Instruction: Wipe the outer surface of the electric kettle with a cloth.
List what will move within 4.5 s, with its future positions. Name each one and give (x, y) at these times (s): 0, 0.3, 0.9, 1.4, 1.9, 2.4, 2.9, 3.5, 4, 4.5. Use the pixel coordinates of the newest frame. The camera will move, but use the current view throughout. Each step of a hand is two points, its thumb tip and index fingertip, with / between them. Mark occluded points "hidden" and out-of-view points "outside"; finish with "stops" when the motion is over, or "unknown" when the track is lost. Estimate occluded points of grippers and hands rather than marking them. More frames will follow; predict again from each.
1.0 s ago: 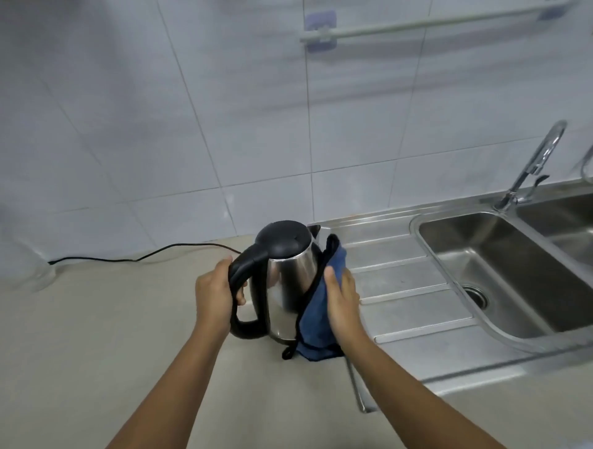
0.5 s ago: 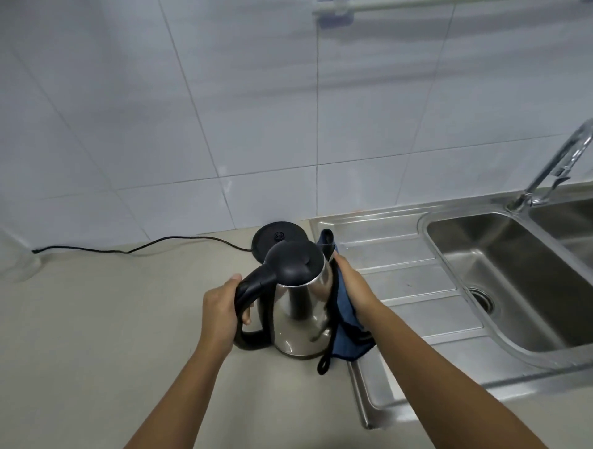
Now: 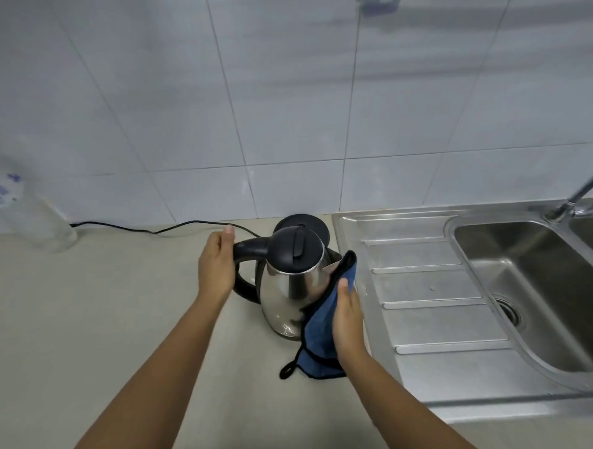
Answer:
steel electric kettle with black lid and handle: (293, 280) (295, 280) (299, 293) (300, 297) (301, 295) (298, 300) (303, 294) (301, 303) stops
blue cloth with black trim: (323, 326) (339, 299) (320, 322) (344, 325) (300, 369) (315, 354) (336, 332) (378, 326) (368, 343) (371, 333)
left hand: (227, 227)/(235, 243) (292, 271)/(256, 258) (281, 236)/(303, 252) (278, 240)/(299, 270) (273, 243)/(290, 269) (267, 249)/(277, 281) (252, 277)/(263, 268) (254, 276)/(244, 270) (272, 248)/(261, 246) (252, 264)/(253, 274)
right hand: (341, 278)/(337, 280) (333, 239)/(317, 246) (330, 309)/(350, 282) (332, 255)/(318, 269) (295, 354)/(343, 334) (336, 326)/(353, 317) (351, 291)/(348, 293) (406, 304)/(409, 308) (343, 338)/(357, 317) (306, 320)/(339, 284)

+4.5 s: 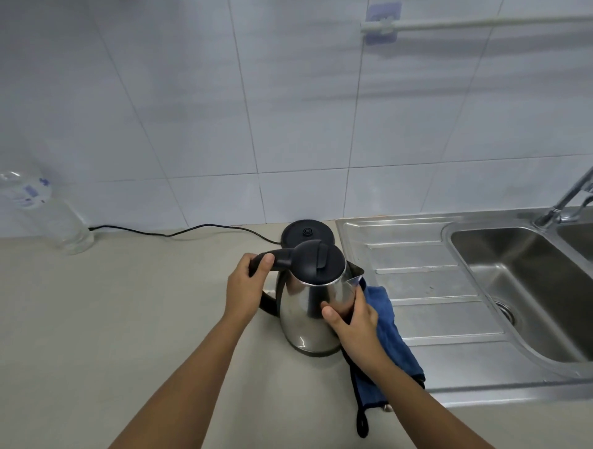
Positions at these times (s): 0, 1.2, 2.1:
steel electric kettle with black lid and handle: (314, 295) (305, 205) (305, 209)
left hand: (269, 256)/(269, 266) (273, 173)/(269, 190) (273, 185)/(265, 195)
right hand: (320, 306)/(347, 279) (317, 197)/(321, 190) (317, 204)/(319, 206)

